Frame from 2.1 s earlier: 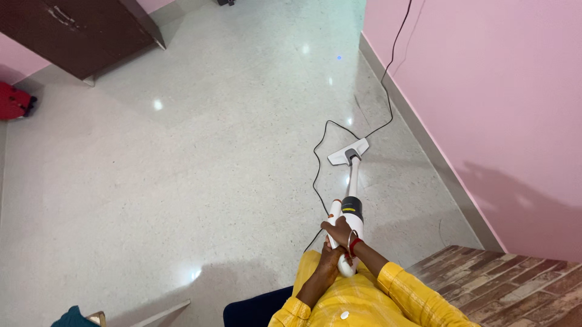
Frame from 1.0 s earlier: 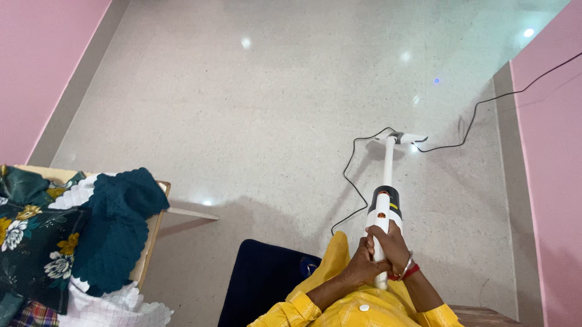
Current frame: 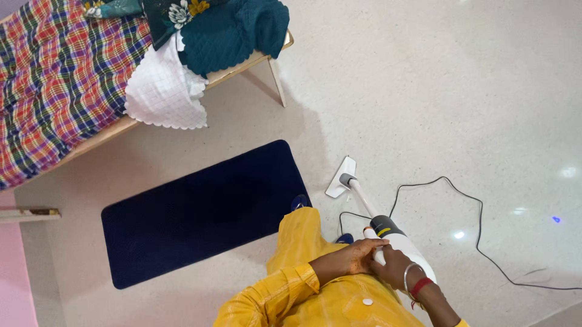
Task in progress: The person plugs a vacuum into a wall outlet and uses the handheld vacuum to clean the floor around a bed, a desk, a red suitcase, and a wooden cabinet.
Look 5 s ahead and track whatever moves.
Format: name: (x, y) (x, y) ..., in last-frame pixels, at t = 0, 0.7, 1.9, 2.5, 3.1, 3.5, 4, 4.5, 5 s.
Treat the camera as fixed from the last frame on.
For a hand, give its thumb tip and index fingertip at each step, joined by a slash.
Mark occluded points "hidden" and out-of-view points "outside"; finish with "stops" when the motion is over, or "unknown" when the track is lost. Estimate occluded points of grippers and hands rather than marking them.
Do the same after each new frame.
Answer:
white stick vacuum cleaner: (384, 226) (341, 185) (216, 137) (126, 160) (96, 155) (147, 131) (194, 119) (239, 120) (279, 116)
left hand: (386, 241)/(390, 250) (343, 194)/(344, 201) (230, 145)/(237, 148) (138, 157)/(149, 159) (129, 167)/(112, 150) (175, 161)/(171, 133) (211, 153)/(209, 121) (271, 154)/(268, 134) (300, 153)/(315, 151)
right hand: (368, 263)/(385, 258) (326, 209)/(335, 208) (234, 160)/(235, 152) (144, 168)/(148, 168) (130, 131)/(128, 138) (182, 120)/(176, 127) (234, 118)/(232, 124) (252, 116)/(265, 110) (297, 122)/(308, 110)

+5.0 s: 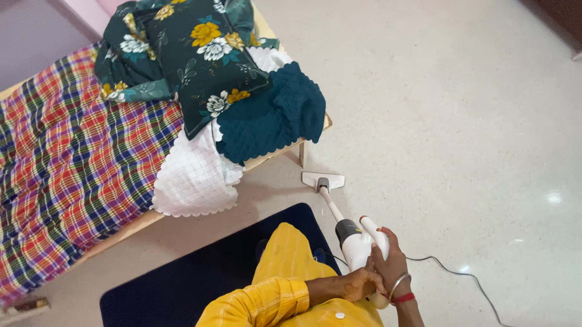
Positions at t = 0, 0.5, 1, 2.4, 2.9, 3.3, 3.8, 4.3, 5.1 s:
white stick vacuum cleaner: (348, 233) (358, 181) (352, 125) (436, 48) (373, 7) (318, 4) outside outside outside
left hand: (388, 287)/(393, 272) (369, 201)/(370, 212) (382, 148)/(374, 161) (428, 65)/(430, 72) (403, 6)/(403, 27) (343, 6)/(342, 26) outside/(312, 5) outside outside
right hand: (374, 244)/(383, 227) (359, 205)/(361, 189) (369, 136)/(368, 125) (411, 66)/(414, 54) (386, 18)/(372, 13) (328, 14)/(318, 10) (302, 5)/outside outside outside

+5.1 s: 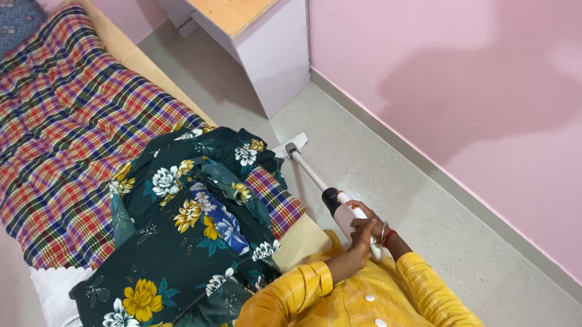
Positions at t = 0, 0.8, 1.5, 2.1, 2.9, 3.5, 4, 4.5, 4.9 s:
white stick vacuum cleaner: (334, 199) (329, 131) (362, 139) (437, 217) outside outside outside outside outside
left hand: (372, 228)/(366, 235) (356, 171)/(347, 156) (386, 178)/(395, 163) (441, 284)/(464, 274) outside outside outside outside outside
right hand: (353, 227)/(346, 209) (353, 143)/(358, 133) (400, 162)/(403, 159) (462, 276)/(465, 275) outside outside outside outside outside

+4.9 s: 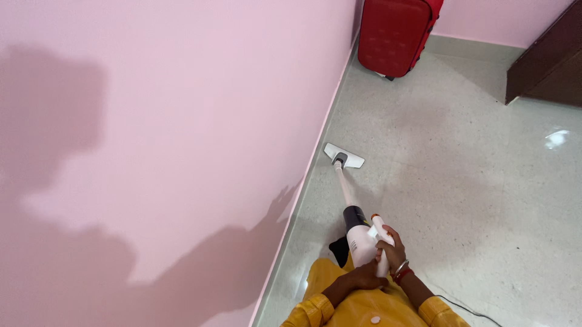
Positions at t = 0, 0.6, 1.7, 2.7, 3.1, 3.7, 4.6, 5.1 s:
white stick vacuum cleaner: (355, 219) (366, 145) (370, 68) (432, 135) (444, 161) (448, 124) (425, 76) (457, 39)
left hand: (389, 286)/(379, 259) (391, 188)/(380, 177) (381, 110)/(379, 106) (395, 164)/(401, 165) (396, 177)/(406, 176) (415, 151)/(424, 150) (419, 112)/(417, 114) (455, 74)/(456, 68)
right hand: (378, 244)/(382, 227) (383, 162)/(389, 150) (393, 81)/(399, 83) (426, 158)/(439, 170) (433, 169)/(435, 175) (440, 136)/(445, 141) (425, 90)/(434, 95) (471, 58)/(468, 65)

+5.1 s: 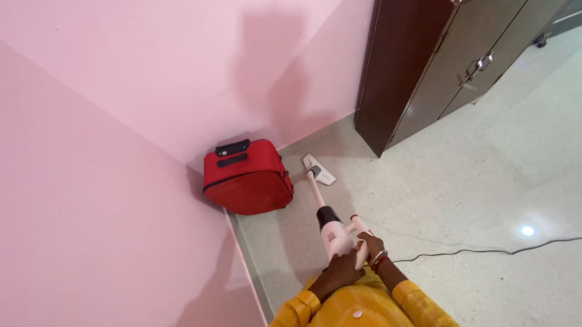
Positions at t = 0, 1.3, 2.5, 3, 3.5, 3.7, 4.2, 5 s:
white stick vacuum cleaner: (328, 219) (345, 169) (455, 287) (466, 280) (437, 233) (447, 215) (452, 162) (493, 113)
left hand: (365, 274)/(354, 253) (348, 220)/(349, 211) (401, 315)/(409, 310) (442, 324)/outside (443, 297)/(444, 304) (455, 278)/(458, 284) (475, 211)/(470, 211) (494, 156)/(496, 140)
right hand: (358, 234)/(358, 233) (367, 191)/(366, 195) (446, 306)/(451, 316) (446, 293)/(465, 293) (441, 258)/(449, 257) (452, 241)/(457, 239) (463, 182)/(463, 184) (498, 130)/(492, 135)

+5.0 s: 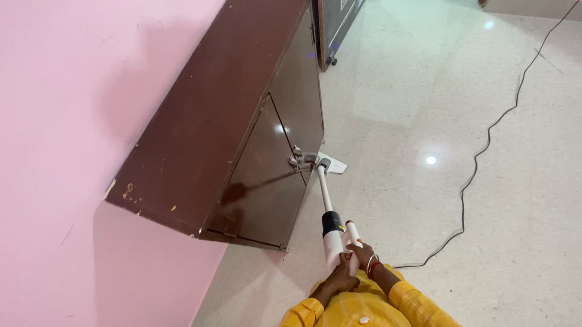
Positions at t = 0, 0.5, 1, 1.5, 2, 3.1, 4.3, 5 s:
white stick vacuum cleaner: (332, 224) (337, 202) (345, 223) (378, 267) (420, 320) (460, 259) (503, 233) (576, 286)
left hand: (361, 283)/(352, 253) (364, 253)/(358, 231) (349, 287)/(359, 266) (340, 320)/(365, 306) outside (442, 298)/(440, 297) (466, 258)/(468, 262) (515, 283)/(526, 289)
right hand: (346, 243)/(347, 243) (355, 219)/(360, 220) (371, 263)/(366, 265) (382, 307)/(378, 311) outside (420, 273)/(430, 253) (485, 266)/(488, 281) (552, 281)/(560, 306)

